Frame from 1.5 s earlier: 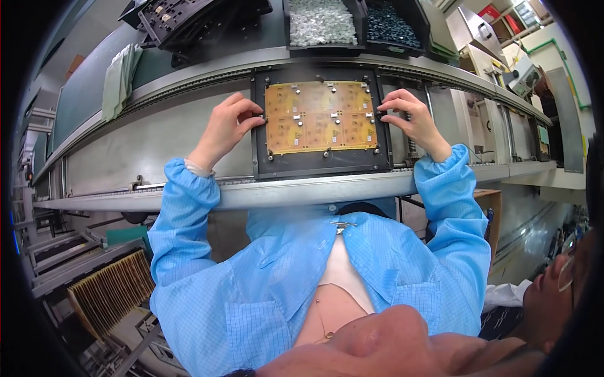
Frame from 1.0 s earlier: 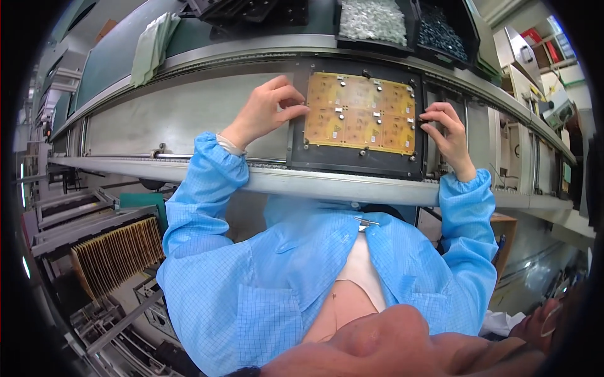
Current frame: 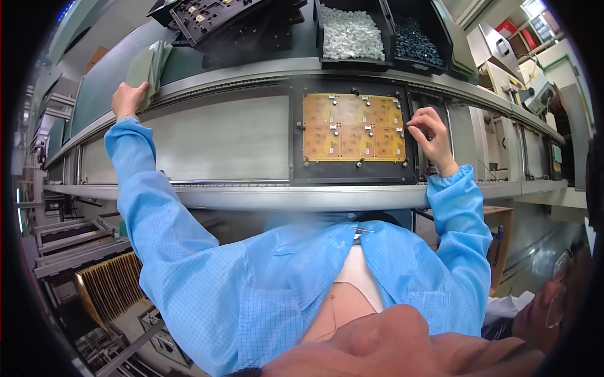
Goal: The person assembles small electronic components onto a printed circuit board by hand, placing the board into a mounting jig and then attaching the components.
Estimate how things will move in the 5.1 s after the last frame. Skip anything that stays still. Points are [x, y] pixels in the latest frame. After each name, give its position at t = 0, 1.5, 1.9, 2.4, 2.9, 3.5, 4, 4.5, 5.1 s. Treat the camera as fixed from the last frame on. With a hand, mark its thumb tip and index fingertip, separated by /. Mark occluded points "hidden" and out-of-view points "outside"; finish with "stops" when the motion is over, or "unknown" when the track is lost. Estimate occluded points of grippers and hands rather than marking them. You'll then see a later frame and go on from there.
green notched cover plate: [141, 75] [375, 73] [357, 92] [370, 109] [372, 110] [367, 111] [366, 129] [370, 121] [376, 116]
left hand: [150, 82]/[133, 92] [336, 94]/[354, 47] [329, 112]/[342, 71] [342, 126]/[358, 91] [349, 128]/[362, 93] [338, 129]/[347, 88] [317, 154]/[329, 104] [316, 141]/[327, 100] [302, 125]/[299, 117]
right hand: [413, 130]/[414, 127] [416, 74]/[404, 68] [431, 113]/[426, 109] [416, 117]/[413, 115] [417, 117]/[415, 115] [425, 123]/[423, 120] [418, 160]/[426, 130] [421, 151]/[428, 126] [420, 137]/[427, 133]

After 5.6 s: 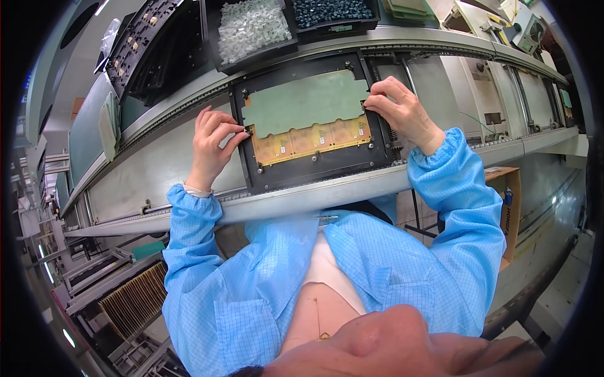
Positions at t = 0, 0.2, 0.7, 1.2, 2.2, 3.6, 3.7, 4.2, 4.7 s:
black mounting jig: [308, 121] [308, 121] [308, 121] [308, 121] [328, 119] [431, 98] stops
yellow circuit board panel: [311, 136] [311, 136] [311, 136] [311, 136] [332, 136] [437, 115] stops
green notched cover plate: [305, 104] [305, 104] [305, 104] [305, 104] [324, 105] [432, 82] stops
right hand: [369, 108]/[372, 102] [369, 102]/[372, 97] [381, 95]/[382, 86] [387, 101]/[385, 87] [399, 92]/[397, 82] [474, 89]/[466, 87] [493, 78]/[485, 77] [480, 56]/[475, 58] [497, 84]/[495, 88]

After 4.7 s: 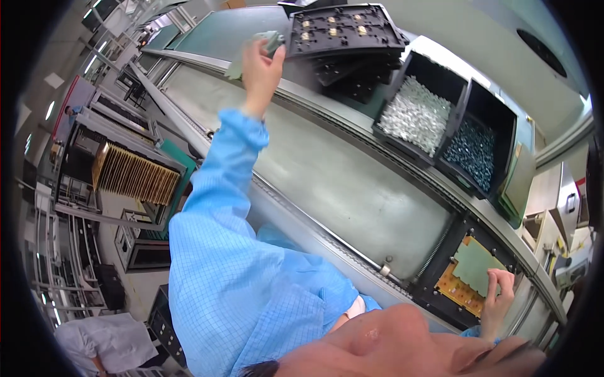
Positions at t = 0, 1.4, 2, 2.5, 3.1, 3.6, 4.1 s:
black mounting jig: [342, 30] [363, 190] [365, 185] [369, 146] [370, 186] stops
left hand: [283, 52]/[276, 47] [307, 181]/[312, 169] [306, 178]/[309, 165] [308, 142]/[312, 132] [199, 133]/[221, 89] [108, 147]/[121, 120] [75, 148]/[85, 150]
right hand: [495, 273]/[492, 274] [418, 214]/[411, 211] [416, 210]/[414, 206] [410, 167]/[411, 171] [398, 203]/[410, 195] [396, 218]/[397, 208] [393, 219]/[391, 209]

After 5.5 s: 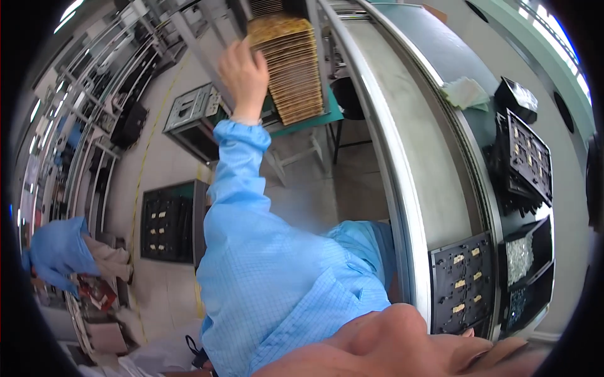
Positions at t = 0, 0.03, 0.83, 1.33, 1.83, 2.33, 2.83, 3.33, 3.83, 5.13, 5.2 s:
yellow circuit board panel: [280, 27] [280, 27] [352, 38] [491, 268] [477, 270] [472, 254] [468, 256] [468, 257] [466, 265] stops
left hand: [257, 53]/[248, 43] [260, 49]/[252, 39] [323, 62]/[323, 54] [461, 272]/[468, 277] [499, 268]/[514, 262] [493, 249]/[495, 242] [484, 247]/[494, 244] [461, 232]/[472, 227] [446, 242]/[452, 231] [450, 280]/[449, 270] [449, 279]/[448, 270]
right hand: [471, 331]/[470, 332] [471, 330]/[470, 331] [470, 303]/[472, 301] [471, 297]/[479, 285] [482, 308]/[488, 297] [483, 314]/[483, 307] [467, 300]/[473, 297] [458, 296]/[466, 293] [449, 308]/[457, 309] [485, 277]/[488, 278] [490, 271]/[493, 271]

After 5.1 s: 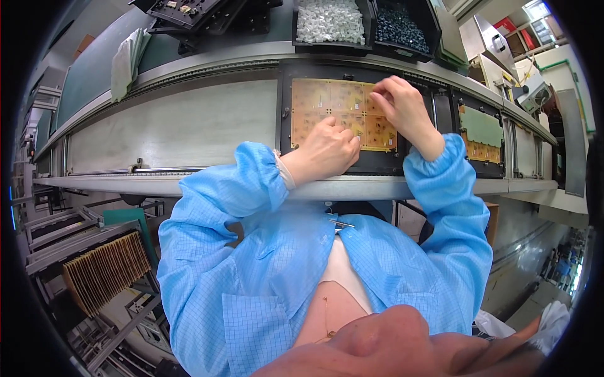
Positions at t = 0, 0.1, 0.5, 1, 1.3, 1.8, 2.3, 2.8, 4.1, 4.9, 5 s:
left hand: [357, 151]/[344, 148] [357, 150]/[344, 149] [357, 147]/[345, 150] [331, 130]/[327, 119] [302, 114]/[301, 105] [301, 110]/[293, 102] [299, 73]/[303, 65] [304, 81]/[298, 74] [331, 44]/[337, 38] [342, 17]/[343, 14] [343, 19]/[343, 13]
right hand: [376, 95]/[379, 89] [370, 85]/[372, 79] [356, 78]/[360, 76] [390, 89]/[390, 81] [411, 122]/[409, 112] [402, 113]/[404, 107] [415, 123]/[417, 114] [405, 86]/[409, 86] [420, 98]/[423, 97] [394, 34]/[395, 31] [389, 37]/[389, 33]

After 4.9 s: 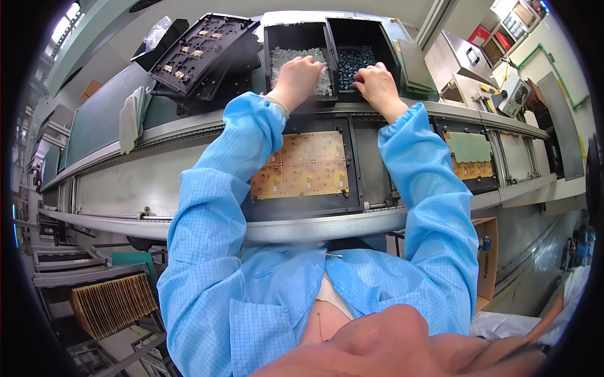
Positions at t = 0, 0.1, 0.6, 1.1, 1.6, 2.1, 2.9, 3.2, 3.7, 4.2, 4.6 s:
small white connector: hidden [318, 70] [331, 121] [333, 120] [333, 119] [334, 122] [332, 128] stops
small dark blue capacitor: hidden hidden hidden hidden [341, 63] [346, 108] [345, 113] [352, 117] [349, 131] stops
small white connector: hidden hidden hidden hidden hidden hidden hidden [299, 72] [299, 104] [295, 113] [291, 111]
left hand: [312, 76]/[313, 72] [312, 78]/[312, 72] [328, 121]/[330, 118] [329, 121]/[329, 117] [329, 119]/[328, 116] [329, 122]/[327, 118] [288, 81]/[285, 80] [297, 73]/[295, 70] [292, 107]/[295, 103] [290, 117]/[292, 113] [288, 115]/[289, 113]
right hand: [359, 80]/[360, 77] [357, 84]/[357, 80] [354, 69]/[351, 68] [347, 61]/[345, 64] [341, 63]/[345, 63] [353, 105]/[344, 109] [355, 113]/[345, 109] [358, 116]/[350, 111] [352, 130]/[354, 129] [351, 129]/[354, 128] [347, 127]/[356, 128]

